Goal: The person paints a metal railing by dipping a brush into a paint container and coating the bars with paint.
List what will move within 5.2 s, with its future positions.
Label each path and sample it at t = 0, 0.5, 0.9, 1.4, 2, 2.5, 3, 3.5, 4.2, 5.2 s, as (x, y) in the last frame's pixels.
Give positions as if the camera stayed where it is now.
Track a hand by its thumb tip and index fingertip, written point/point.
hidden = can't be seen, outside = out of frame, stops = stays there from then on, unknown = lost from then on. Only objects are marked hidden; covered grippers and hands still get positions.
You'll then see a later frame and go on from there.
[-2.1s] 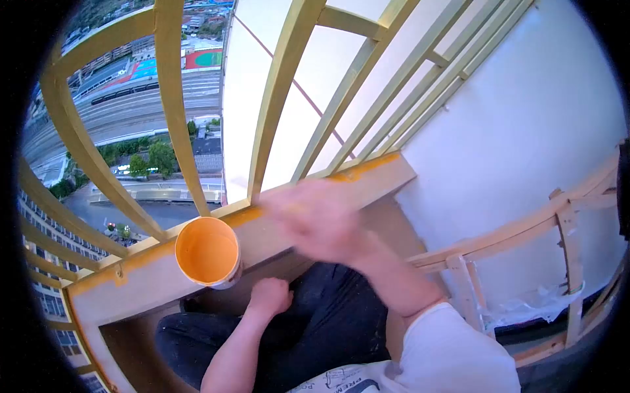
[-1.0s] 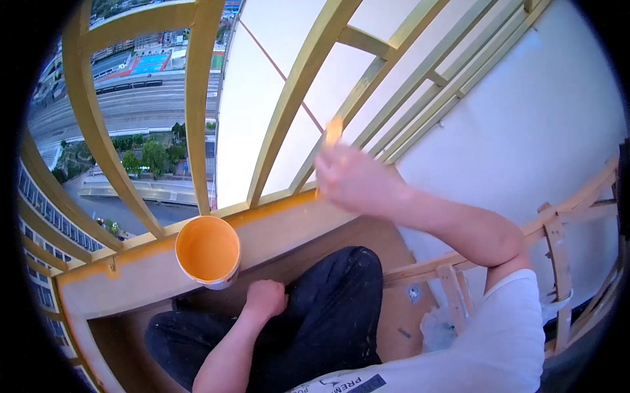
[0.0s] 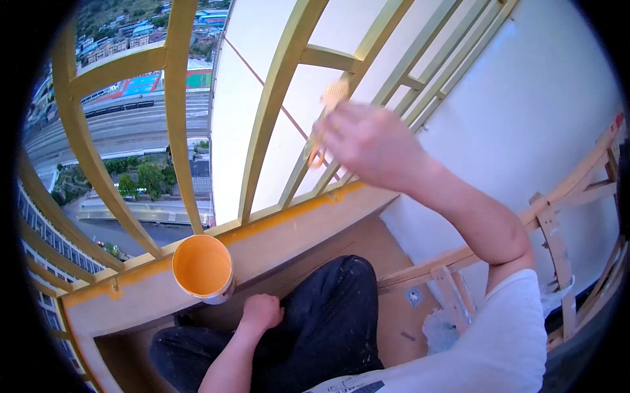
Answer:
small orange paintbrush: (329, 113) (368, 93) (391, 33) (398, 26) (385, 64) (392, 63) (366, 26) (389, 49) (351, 189) (328, 240)
left hand: (283, 311)/(271, 309) (283, 311)/(273, 308) (283, 311)/(272, 309) (283, 311)/(272, 308) (282, 311)/(271, 308) (282, 311)/(271, 310) (282, 311)/(270, 309) (283, 311)/(271, 309) (278, 311)/(266, 310) (264, 317)/(261, 315)
right hand: (335, 144)/(335, 134) (360, 105)/(356, 92) (399, 25)/(396, 37) (410, 11)/(399, 17) (413, 63)/(395, 60) (407, 64)/(395, 58) (377, 18)/(361, 26) (410, 38)/(396, 49) (381, 163)/(384, 175) (343, 225)/(337, 230)

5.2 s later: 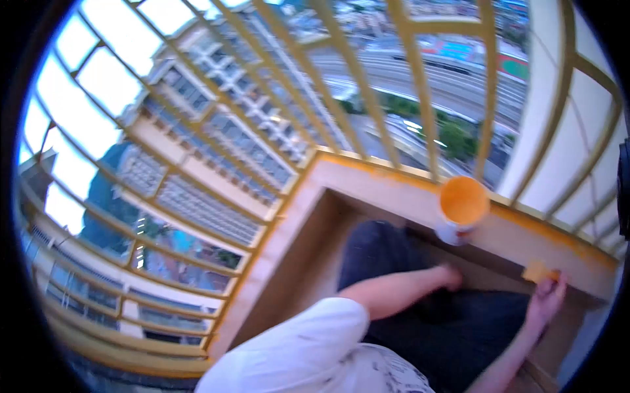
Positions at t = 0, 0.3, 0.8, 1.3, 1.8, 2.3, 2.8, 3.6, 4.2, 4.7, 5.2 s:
small orange paintbrush: (546, 274) (539, 242) (454, 184) (460, 192) (463, 188) (463, 183) (468, 183) (558, 181) (559, 177) (544, 193) (528, 201)
left hand: (450, 290)/(450, 287) (452, 288)/(453, 284) (466, 284)/(465, 286) (468, 282)/(468, 283) (465, 284)/(465, 285) (465, 285)/(465, 285) (471, 280)/(483, 271) (457, 287)/(456, 288) (459, 288)/(459, 288) stops
right hand: (564, 272)/(557, 272) (554, 249)/(546, 242) (452, 191)/(453, 186) (458, 196)/(460, 191) (463, 187)/(466, 183) (459, 185)/(464, 184) (463, 185)/(466, 182) (562, 172)/(567, 175) (551, 180)/(556, 188) (543, 190)/(547, 197) (531, 193)/(534, 199)

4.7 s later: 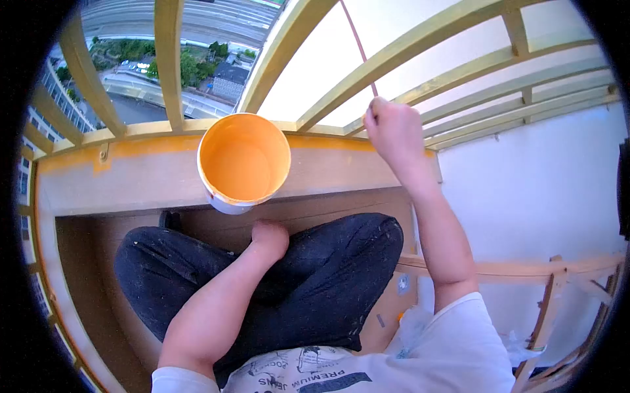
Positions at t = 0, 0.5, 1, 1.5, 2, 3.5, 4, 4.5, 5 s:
small orange paintbrush: (372, 114) (344, 124) (358, 115) (373, 133) (367, 114) (378, 163) (431, 142) (400, 149) (347, 152)
left hand: (278, 240)/(275, 238) (279, 239)/(276, 240) (280, 239)/(277, 238) (276, 239)/(273, 239) (278, 242)/(274, 243) (270, 243)/(266, 241) (270, 243)/(268, 238) (265, 243)/(260, 241) (267, 243)/(263, 241)
right hand: (371, 110)/(376, 118) (348, 114)/(351, 120) (358, 117)/(365, 121) (374, 143)/(378, 141) (366, 110)/(370, 111) (380, 167)/(374, 156) (435, 144)/(425, 141) (403, 144)/(395, 146) (348, 151)/(344, 154)

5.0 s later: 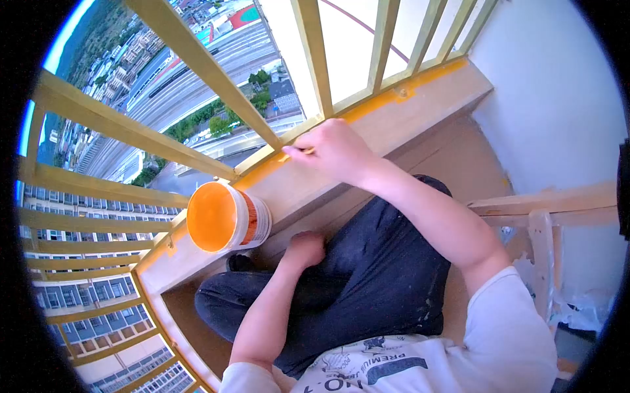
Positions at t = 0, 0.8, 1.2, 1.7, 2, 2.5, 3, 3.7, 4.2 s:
small orange paintbrush: (297, 152) (287, 158) (287, 161) (278, 144) (222, 100) hidden (397, 92) (190, 210) (192, 224)
right hand: (293, 154)/(300, 153) (294, 171)/(280, 155) (285, 168)/(275, 154) (290, 150)/(277, 138) (255, 137)/(230, 117) (154, 36)/(90, 17) (398, 96)/(395, 93) (186, 208)/(193, 199) (202, 226)/(193, 224)

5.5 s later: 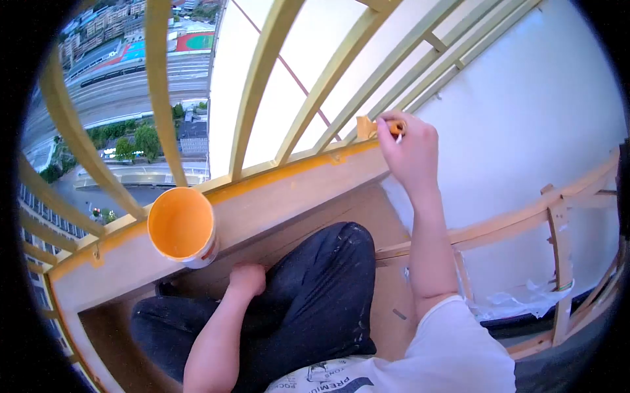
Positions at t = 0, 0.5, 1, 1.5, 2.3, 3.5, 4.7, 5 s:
small orange paintbrush: (378, 128) (368, 91) (379, 72) (404, 41) (230, 173) (314, 141) (427, 23) outside
right hand: (384, 123)/(385, 121) (364, 102)/(371, 100) (367, 84)/(375, 85) (402, 53)/(407, 52) (235, 166)/(235, 159) (313, 138)/(319, 142) outside outside/(464, 2)

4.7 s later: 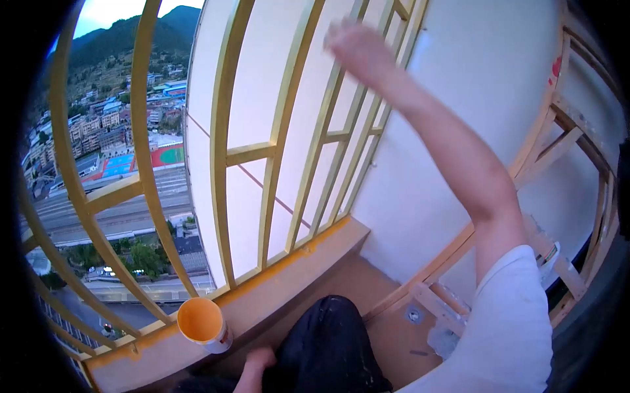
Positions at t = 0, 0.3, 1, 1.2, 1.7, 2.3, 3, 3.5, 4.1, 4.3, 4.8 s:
small orange paintbrush: (310, 140) (322, 106) (343, 52) outside outside (319, 124) (292, 203) (280, 241) stops
right hand: (334, 55)/(334, 56) (323, 101)/(329, 106) (340, 60)/(343, 59) (358, 27)/(359, 27) (358, 18)/(363, 17) (309, 145)/(311, 143) (290, 227)/(292, 228) (283, 234)/(288, 237) (289, 244)/(291, 245) (288, 246)/(292, 248) (280, 244)/(282, 247)

